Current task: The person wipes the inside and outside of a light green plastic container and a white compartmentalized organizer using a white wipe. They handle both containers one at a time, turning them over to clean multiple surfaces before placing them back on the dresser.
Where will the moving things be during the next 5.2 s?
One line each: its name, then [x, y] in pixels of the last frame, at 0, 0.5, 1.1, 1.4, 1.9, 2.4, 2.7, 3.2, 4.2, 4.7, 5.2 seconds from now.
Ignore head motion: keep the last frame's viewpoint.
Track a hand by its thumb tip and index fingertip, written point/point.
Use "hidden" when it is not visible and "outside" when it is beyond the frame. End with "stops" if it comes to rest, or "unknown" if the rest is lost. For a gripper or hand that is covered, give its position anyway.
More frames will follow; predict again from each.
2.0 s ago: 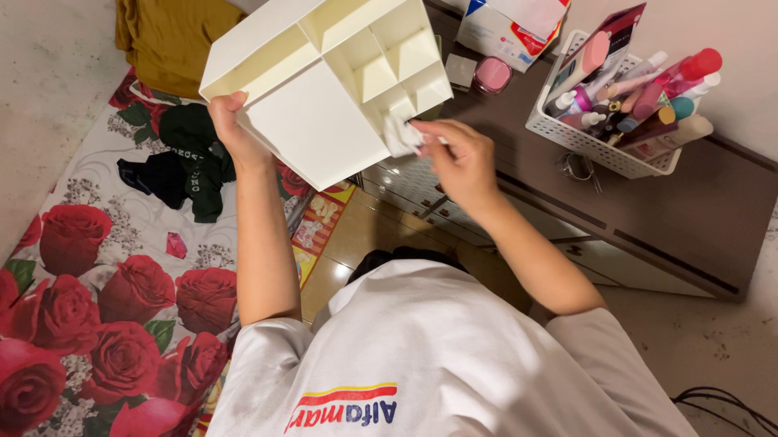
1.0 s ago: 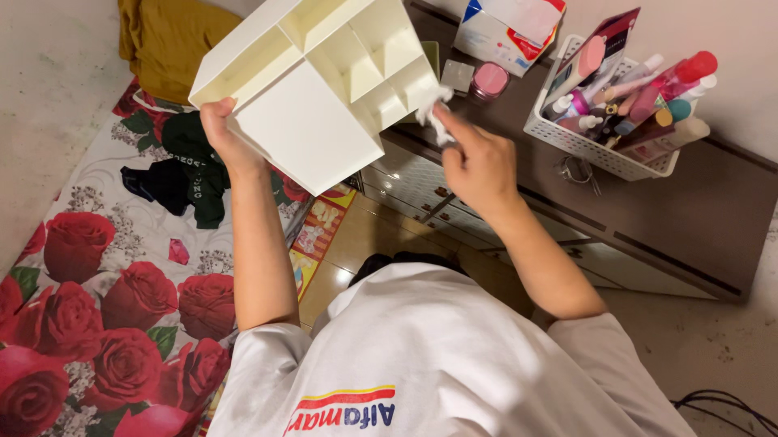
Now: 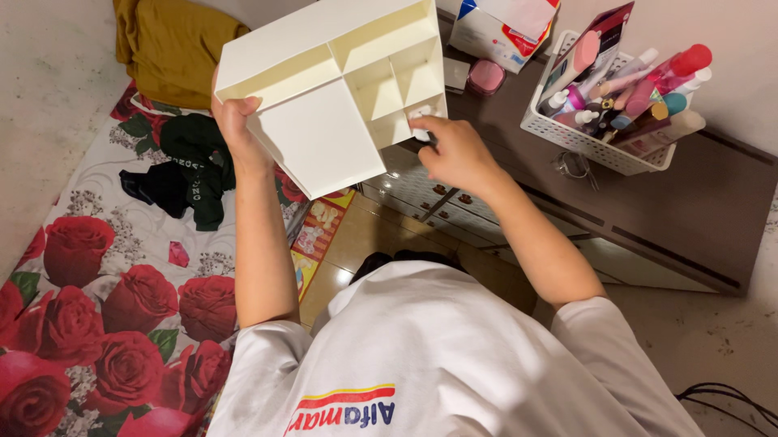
white compartmentalized organizer: [337, 87] [329, 83] [370, 99] [379, 108] [381, 112] [345, 80] [339, 66] [340, 66] [351, 68] [322, 75] [354, 88]
crumpled white wipe: [421, 124] [443, 146] [435, 134] [431, 128] [424, 118] [433, 126] [439, 121] [361, 136] [360, 158] [394, 139] [439, 57]
left hand: [245, 98]/[248, 57] [244, 104]/[229, 49] [308, 112]/[286, 50] [332, 122]/[301, 51] [333, 121]/[309, 60] [256, 85]/[276, 65] [257, 82]/[288, 67] [273, 74]/[296, 65] [290, 96]/[310, 83] [271, 102]/[300, 87] [284, 100]/[312, 87]
right hand: [426, 151]/[411, 131] [457, 139]/[459, 133] [415, 105]/[446, 66] [401, 112]/[424, 86] [396, 127]/[397, 112] [462, 114]/[451, 114] [455, 128]/[449, 110] [396, 159]/[378, 139] [381, 157]/[359, 149] [413, 135]/[399, 119] [456, 91]/[445, 75]

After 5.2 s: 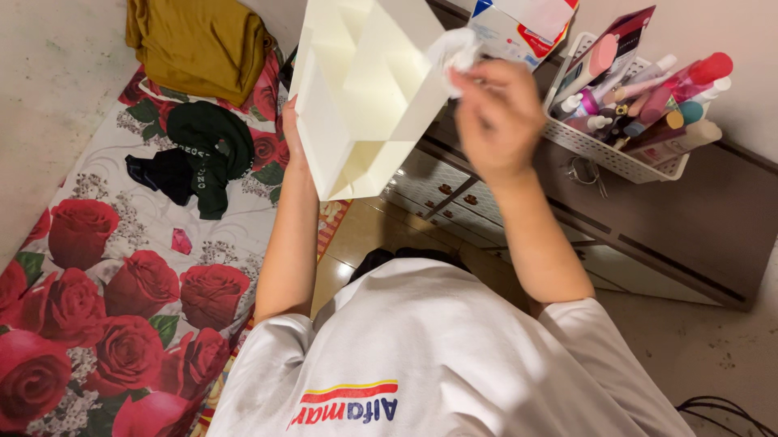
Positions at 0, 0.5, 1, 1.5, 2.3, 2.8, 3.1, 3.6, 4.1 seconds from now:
white compartmentalized organizer: [367, 85] [350, 96] [369, 148] [339, 111] [394, 119] [391, 124] [365, 111] [337, 106] [373, 107]
crumpled white wipe: [455, 56] [461, 164] [459, 95] [490, 136] hidden hidden hidden [458, 131] [487, 137]
left hand: [296, 94]/[325, 82] [260, 98]/[284, 72] [285, 112]/[323, 79] [246, 107]/[253, 68] [326, 127]/[305, 64] [332, 129]/[306, 64] [291, 114]/[275, 66] [243, 112]/[250, 64] [281, 101]/[303, 73]
right hand: [469, 91]/[459, 74] [495, 156]/[487, 163] [462, 128]/[453, 97] [510, 147]/[501, 122] [464, 122]/[448, 85] [447, 130]/[430, 110] [444, 131]/[437, 138] [487, 118]/[461, 111] [499, 125]/[488, 124]

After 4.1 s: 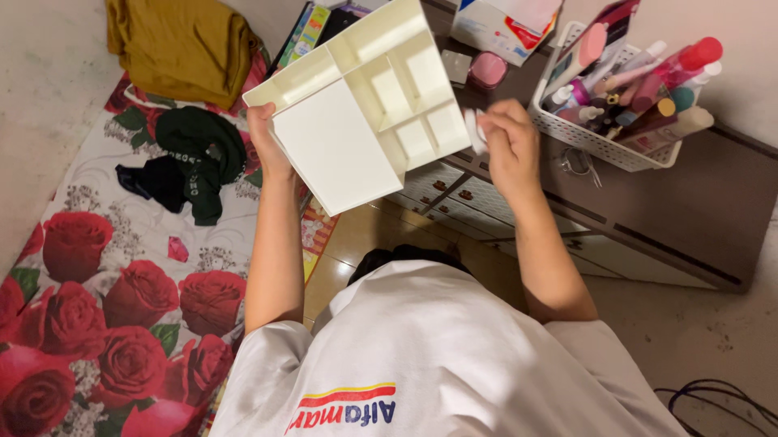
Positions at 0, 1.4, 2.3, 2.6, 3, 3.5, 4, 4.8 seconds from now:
white compartmentalized organizer: [360, 107] [268, 99] [266, 75] [277, 77] [308, 78] [335, 59] [381, 63] [471, 80]
crumpled white wipe: [475, 131] [414, 126] [447, 172] [446, 177] [449, 180] [469, 172] [460, 169] [493, 189]
light green plastic drawer: hidden [411, 59] [392, 106] [392, 118] [400, 129] [429, 115] [453, 116] hidden
left hand: [266, 106]/[287, 75] [219, 160]/[233, 135] [226, 145]/[240, 121] [228, 143]/[242, 118] [241, 132]/[257, 103] [265, 113]/[290, 86] [305, 102]/[326, 84] [393, 90]/[417, 79]
right hand: [487, 118]/[476, 118] [417, 85]/[411, 112] [433, 131]/[429, 131] [428, 139]/[425, 137] [429, 142]/[426, 141] [454, 131]/[451, 134] [447, 127]/[441, 132] [484, 151]/[479, 151]

